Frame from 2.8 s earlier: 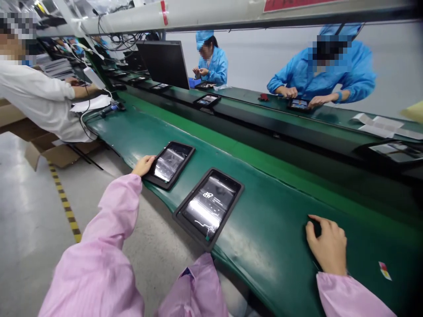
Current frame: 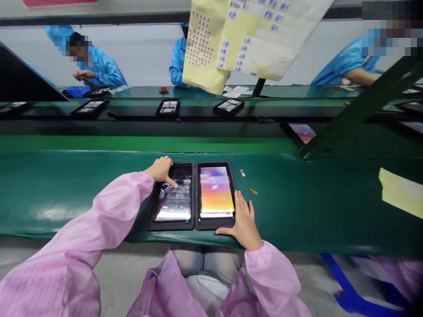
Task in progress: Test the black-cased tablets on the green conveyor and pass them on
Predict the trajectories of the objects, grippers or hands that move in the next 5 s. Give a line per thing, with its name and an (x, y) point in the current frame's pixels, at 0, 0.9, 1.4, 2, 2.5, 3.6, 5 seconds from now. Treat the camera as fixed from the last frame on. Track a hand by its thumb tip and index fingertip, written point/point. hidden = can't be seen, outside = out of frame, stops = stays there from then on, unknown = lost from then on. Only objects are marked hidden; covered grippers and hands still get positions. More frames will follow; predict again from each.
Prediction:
black tablet with colourful screen: (215, 191) (216, 192) (216, 190) (218, 192) (220, 202) (226, 185) (222, 200)
black tablet with wrinkled screen film: (174, 194) (173, 179) (175, 185) (177, 188) (175, 180) stops
black tablet tray: (215, 196) (217, 198) (217, 197) (222, 207) stops
black tablet tray: (172, 198) (176, 184) (176, 184) (176, 205) (173, 211) stops
small test card with orange tab: (254, 191) (254, 191) (254, 191) (254, 191) (254, 191) (264, 174) hidden
left hand: (176, 188)/(173, 166) (179, 160)/(174, 139) (183, 171)/(183, 160) (194, 170)/(193, 156) (215, 191)/(205, 173) (231, 174)/(233, 165) (225, 165)/(226, 167)
right hand: (215, 225)/(237, 191) (228, 214)/(243, 187) (222, 211)/(229, 182) (222, 211)/(232, 183) (222, 219)/(238, 192) (266, 175)/(265, 175) (227, 173)/(227, 179)

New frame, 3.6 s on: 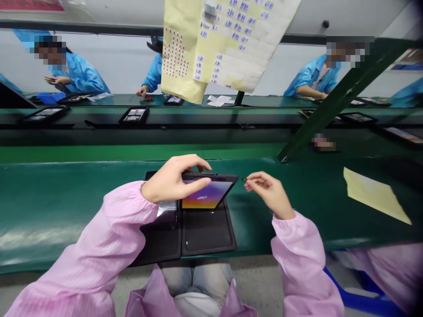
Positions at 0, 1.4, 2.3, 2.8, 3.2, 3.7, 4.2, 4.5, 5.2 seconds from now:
black tablet with colourful screen: (207, 193) (204, 207) (208, 192) (206, 187) stops
small test card with orange tab: (245, 180) hidden (208, 158) (197, 159) stops
left hand: (210, 182)/(212, 173) (203, 173)/(204, 176) (184, 164)/(200, 166) (184, 160)/(187, 156) (138, 149)/(149, 151) (135, 155)/(146, 160) stops
right hand: (247, 181)/(246, 181) (204, 182)/(206, 188) (234, 187)/(230, 171) (218, 165)/(222, 160) (216, 184)/(209, 182) (213, 189)/(205, 190) (213, 188)/(206, 191) (210, 197)/(204, 200) (223, 173)/(219, 167)

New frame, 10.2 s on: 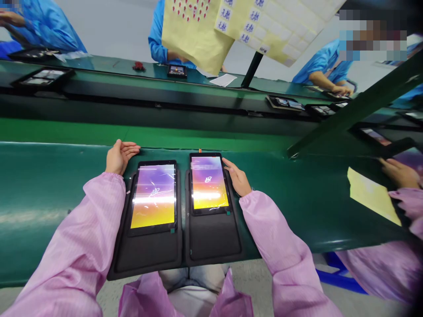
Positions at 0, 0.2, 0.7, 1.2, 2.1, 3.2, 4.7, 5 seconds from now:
black tablet with wrinkled screen film: (154, 196) (154, 196) (154, 196) (154, 196) (142, 187) (105, 225) (153, 179) (160, 177)
small test card with pink and white tab: hidden hidden hidden hidden hidden (83, 189) (140, 137) (149, 143)
left hand: (118, 141)/(134, 145) (118, 141)/(134, 145) (119, 141)/(134, 145) (122, 140)/(136, 146) (115, 137)/(121, 151) (49, 181)/(71, 186) (117, 135)/(140, 141) (137, 142)/(143, 148)
right hand: (230, 168)/(223, 158) (230, 168)/(223, 159) (230, 168)/(223, 159) (230, 168)/(223, 159) (232, 171)/(235, 170) (68, 195)/(70, 197) (216, 150)/(216, 152) (216, 175)/(213, 170)

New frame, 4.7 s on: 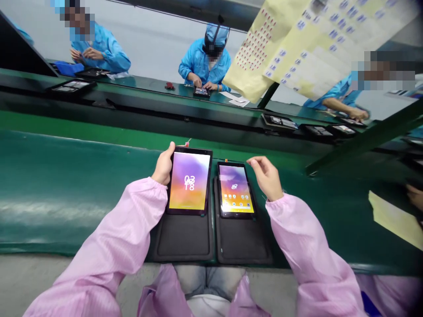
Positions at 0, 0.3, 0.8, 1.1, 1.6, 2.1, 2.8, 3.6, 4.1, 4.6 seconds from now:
small test card with pink and white tab: (188, 144) (184, 149) (187, 152) stops
left hand: (174, 141)/(186, 147) (175, 148)/(179, 153) (195, 171)/(195, 158) (197, 176)/(200, 163) (185, 172)/(190, 158) (177, 201)/(195, 194) (169, 157)/(175, 147) (164, 146)/(169, 147) stops
right hand: (252, 160)/(249, 162) (246, 182)/(241, 178) (230, 182)/(230, 173) (228, 183)/(230, 172) (227, 208)/(231, 191) (248, 201)/(242, 191) (254, 194)/(248, 187) (213, 174)/(233, 175) (218, 183)/(235, 182) (223, 191)/(237, 187)

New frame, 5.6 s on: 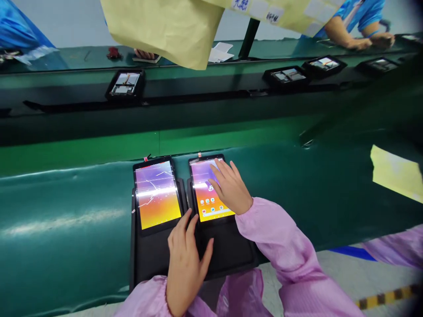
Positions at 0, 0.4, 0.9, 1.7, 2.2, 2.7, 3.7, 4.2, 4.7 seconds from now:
black tablet with colourful screen: (212, 188) (212, 188) (212, 188) (212, 188) (212, 188) (212, 188) (213, 139) (209, 106) (215, 104)
black tablet tray: (219, 223) (219, 223) (219, 223) (219, 223) (219, 223) (219, 223) (219, 161) (216, 123) (221, 122)
small test card with orange tab: (200, 155) (200, 155) (200, 155) (200, 155) (200, 156) (201, 156) (274, 170) stops
left hand: (210, 241)/(197, 213) (211, 231)/(194, 209) (208, 226)/(193, 208) (208, 224)/(191, 208) (205, 224)/(193, 208) (216, 237)/(202, 219) (222, 192)/(220, 180) (223, 143)/(217, 136) (207, 89)/(201, 88)
right hand: (208, 181)/(209, 166) (208, 226)/(209, 201) (209, 232)/(210, 206) (213, 152)/(212, 153) (197, 154)/(201, 156) (196, 155)/(202, 157) (234, 190)/(237, 170) (230, 162)/(235, 153) (222, 170)/(227, 158)

